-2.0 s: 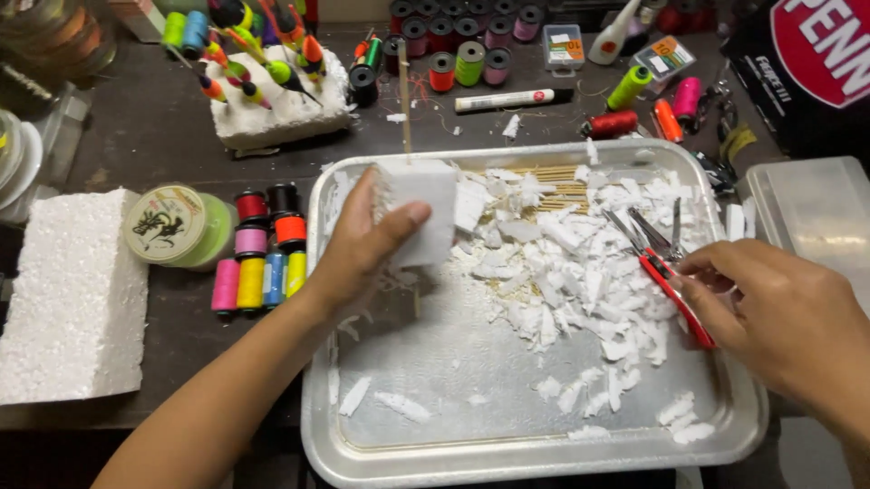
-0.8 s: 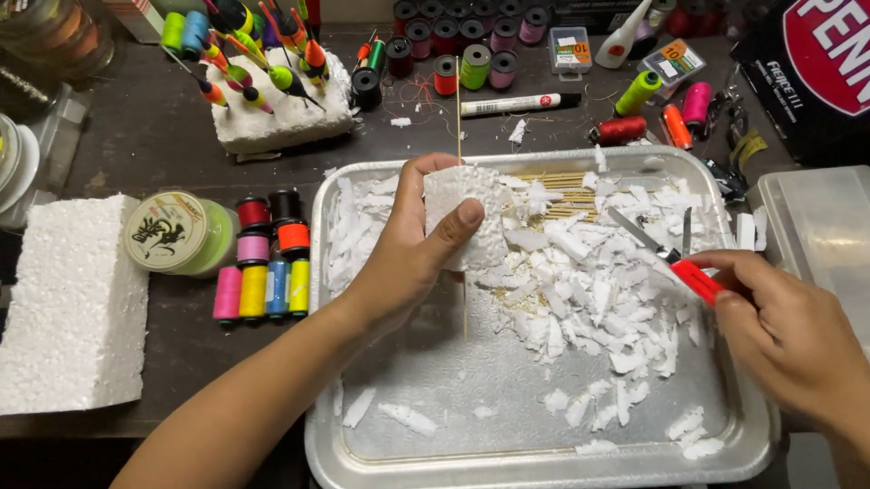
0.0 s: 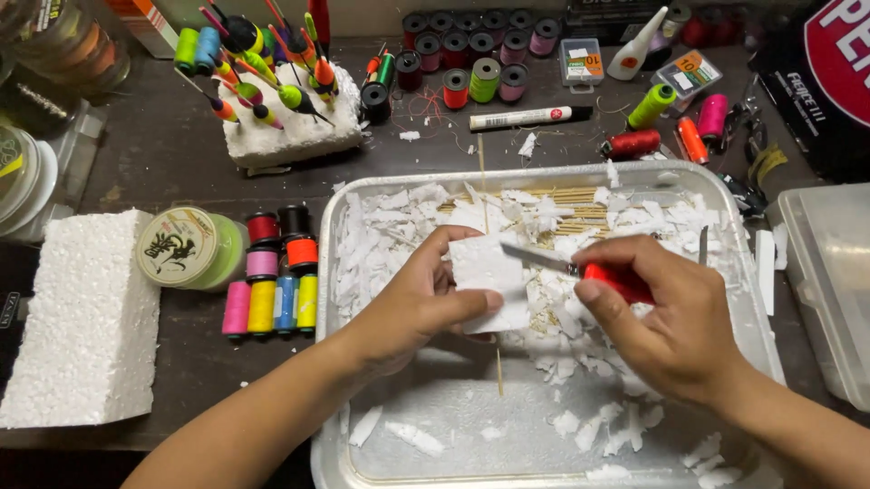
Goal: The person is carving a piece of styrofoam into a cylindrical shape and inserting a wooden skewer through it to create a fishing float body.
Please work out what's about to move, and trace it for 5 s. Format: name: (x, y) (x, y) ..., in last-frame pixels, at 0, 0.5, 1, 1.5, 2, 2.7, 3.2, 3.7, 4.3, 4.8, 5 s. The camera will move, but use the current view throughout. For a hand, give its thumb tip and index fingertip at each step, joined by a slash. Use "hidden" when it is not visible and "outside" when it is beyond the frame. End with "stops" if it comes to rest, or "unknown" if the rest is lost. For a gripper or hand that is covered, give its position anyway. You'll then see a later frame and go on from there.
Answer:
white styrofoam block on a wooden skewer: (489, 283) (496, 301) (499, 306) (502, 315) (504, 318) (501, 311) (497, 297) (499, 308) (504, 316) (507, 326) (509, 328)
red utility knife: (598, 277) (580, 304) (579, 300) (579, 301) (584, 291) (606, 275) (578, 297) stops
left hand: (496, 305)/(485, 250) (502, 329)/(498, 263) (503, 328)/(499, 269) (506, 336)/(504, 277) (508, 344)/(508, 277) (504, 336)/(504, 273) (500, 320)/(495, 265) (505, 330)/(501, 267) (508, 339)/(507, 274) (509, 349)/(515, 285) (507, 350)/(518, 288)
right hand: (585, 286)/(579, 264) (566, 311)/(572, 295) (560, 307)/(572, 295) (560, 306)/(573, 299) (570, 297)/(583, 291) (591, 277)/(597, 276) (562, 305)/(568, 298) (562, 306)/(574, 298) (566, 298)/(579, 292) stops

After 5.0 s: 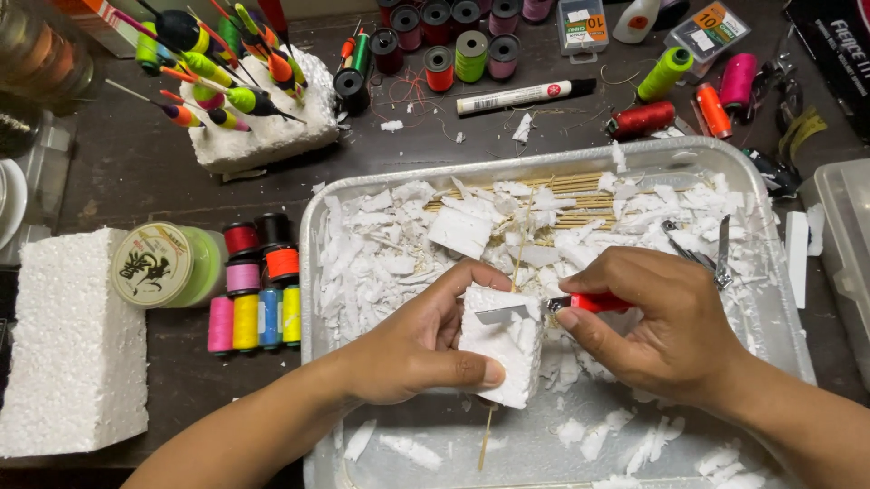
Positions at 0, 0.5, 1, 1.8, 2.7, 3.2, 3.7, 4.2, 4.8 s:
white styrofoam block on a wooden skewer: (500, 345) (492, 309) (491, 314) (495, 329) (500, 341) (500, 342) (479, 301) (481, 309) (488, 322)
left hand: (497, 373)/(511, 298) (495, 363)/(498, 260) (501, 368)/(492, 270) (500, 378)/(493, 282) (503, 393)/(503, 291) (502, 396)/(504, 294) (492, 353)/(480, 259) (495, 355)/(480, 265) (499, 368)/(479, 278)

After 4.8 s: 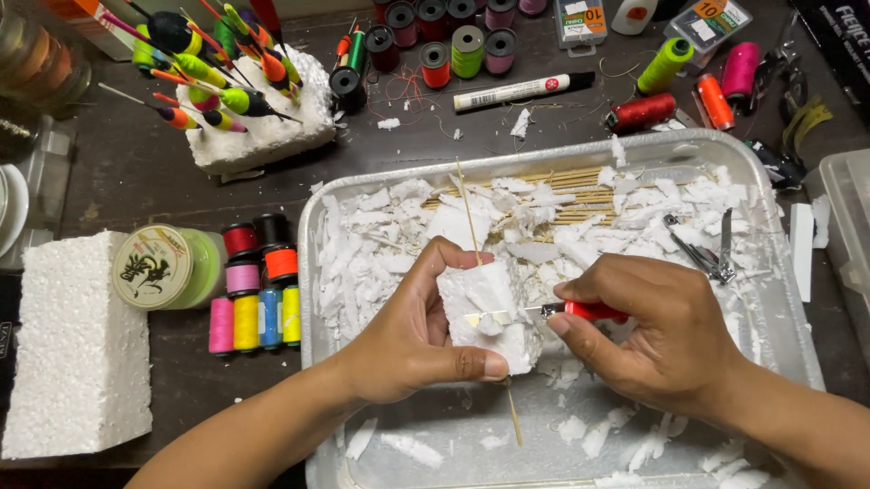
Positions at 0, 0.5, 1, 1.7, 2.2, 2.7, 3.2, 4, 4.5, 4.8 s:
white styrofoam block on a wooden skewer: (487, 321) (490, 331) (497, 341) (496, 348) (488, 315) (494, 330) (495, 334) (499, 343) (497, 336) (475, 311)
red utility knife: (578, 310) (583, 303) (576, 303) (596, 285) (586, 312) (582, 313) (580, 314) (595, 295) (614, 270) (611, 281)
left hand: (498, 366)/(478, 276) (501, 377)/(484, 285) (504, 389)/(492, 295) (500, 398)/(488, 301) (501, 367)/(487, 278) (506, 382)/(490, 289) (505, 385)/(489, 291) (508, 394)/(497, 299) (506, 384)/(503, 285) (501, 373)/(479, 267)
right hand: (557, 316)/(576, 310) (563, 311)/(583, 305) (554, 312)/(574, 309) (575, 291)/(589, 290) (566, 322)/(582, 314) (560, 319)/(583, 316) (554, 322)/(581, 318) (571, 303)/(595, 300) (592, 272)/(609, 273) (579, 282)/(588, 292)

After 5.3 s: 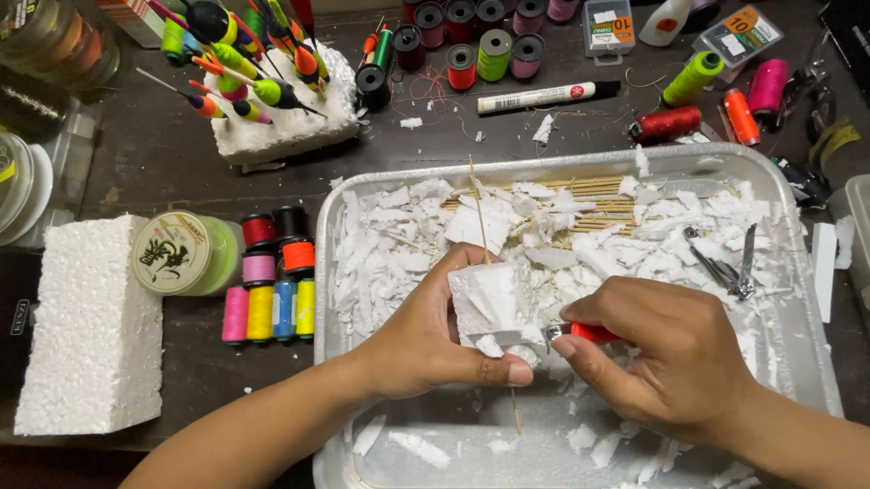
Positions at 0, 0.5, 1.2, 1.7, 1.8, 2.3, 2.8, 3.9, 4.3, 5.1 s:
white styrofoam block on a wooden skewer: (493, 314) (498, 326) (500, 331) (502, 337) (504, 341) (507, 346) (500, 303) (510, 331) (511, 334) (518, 346)
red utility knife: (583, 331) (585, 329) (600, 313) (600, 313) (594, 315) (596, 318) (625, 279) (602, 321) (604, 315) (608, 308)
left hand: (522, 375)/(501, 288) (521, 382)/(503, 299) (524, 389)/(512, 299) (528, 398)/(513, 307) (529, 402)/(511, 311) (531, 409)/(515, 309) (504, 350)/(509, 259) (513, 375)/(518, 279) (514, 378)/(522, 288) (520, 393)/(528, 298)
right hand: (562, 338)/(574, 336) (561, 335)/(576, 324) (578, 316)/(600, 314) (580, 318)/(600, 316) (573, 321)/(590, 316) (577, 323)/(591, 318) (612, 282)/(614, 289) (586, 329)/(596, 317) (587, 319)/(601, 311) (592, 311)/(606, 307)

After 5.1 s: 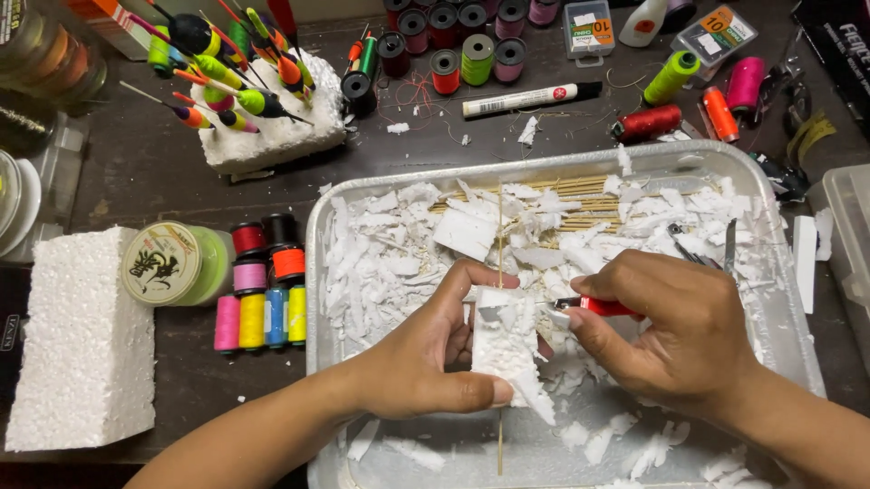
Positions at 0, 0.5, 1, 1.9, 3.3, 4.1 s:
white styrofoam block on a wooden skewer: (504, 346) (505, 351) (501, 323) (506, 332) (503, 332) (497, 312)
red utility knife: (591, 306) (586, 310) (611, 280) (585, 320) (611, 285) (584, 313)
left hand: (506, 392)/(513, 298) (510, 395)/(521, 303) (509, 379)/(504, 273) (511, 382)/(499, 287) (512, 380)/(502, 289) (499, 341)/(503, 266)
right hand: (576, 309)/(590, 304) (567, 316)/(585, 308) (599, 276)/(601, 287) (563, 325)/(578, 314) (596, 288)/(605, 293) (571, 320)/(576, 310)

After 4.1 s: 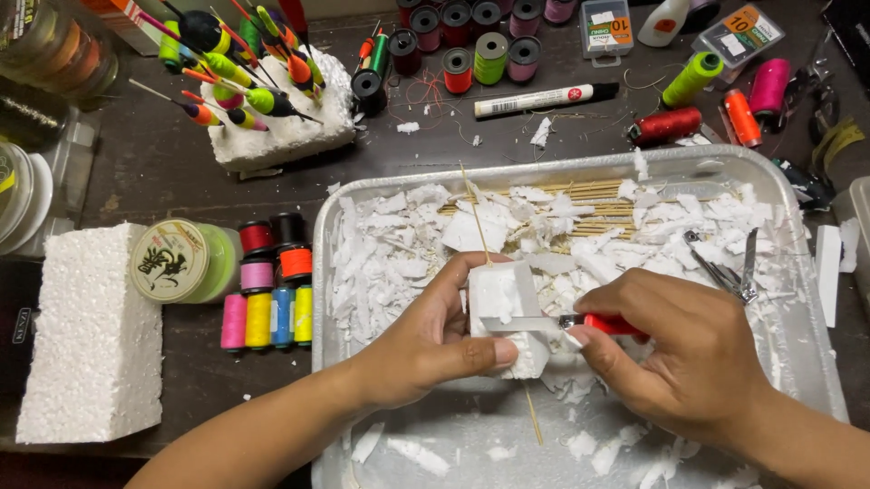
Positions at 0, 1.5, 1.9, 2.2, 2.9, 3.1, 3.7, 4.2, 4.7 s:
white styrofoam block on a wooden skewer: (506, 319) (520, 361) (518, 344) (508, 323) (503, 305) (510, 312) (516, 339) (520, 345) (522, 357)
red utility knife: (595, 323) (612, 317) (637, 285) (646, 265) (599, 324) (597, 334) (613, 329) (616, 323) (620, 319)
left hand: (508, 350)/(513, 272) (519, 400)/(528, 307) (515, 390)/(533, 293) (481, 355)/(504, 262) (502, 341)/(507, 276) (507, 350)/(511, 285) (510, 375)/(511, 312) (513, 379)/(504, 323) (516, 394)/(514, 329)
right hand: (582, 330)/(587, 319) (592, 324)/(611, 321) (630, 282)/(629, 301) (653, 251)/(634, 280) (582, 335)/(596, 320) (579, 344)/(595, 328) (594, 334)/(615, 328) (598, 326)/(618, 318) (602, 321)/(623, 319)

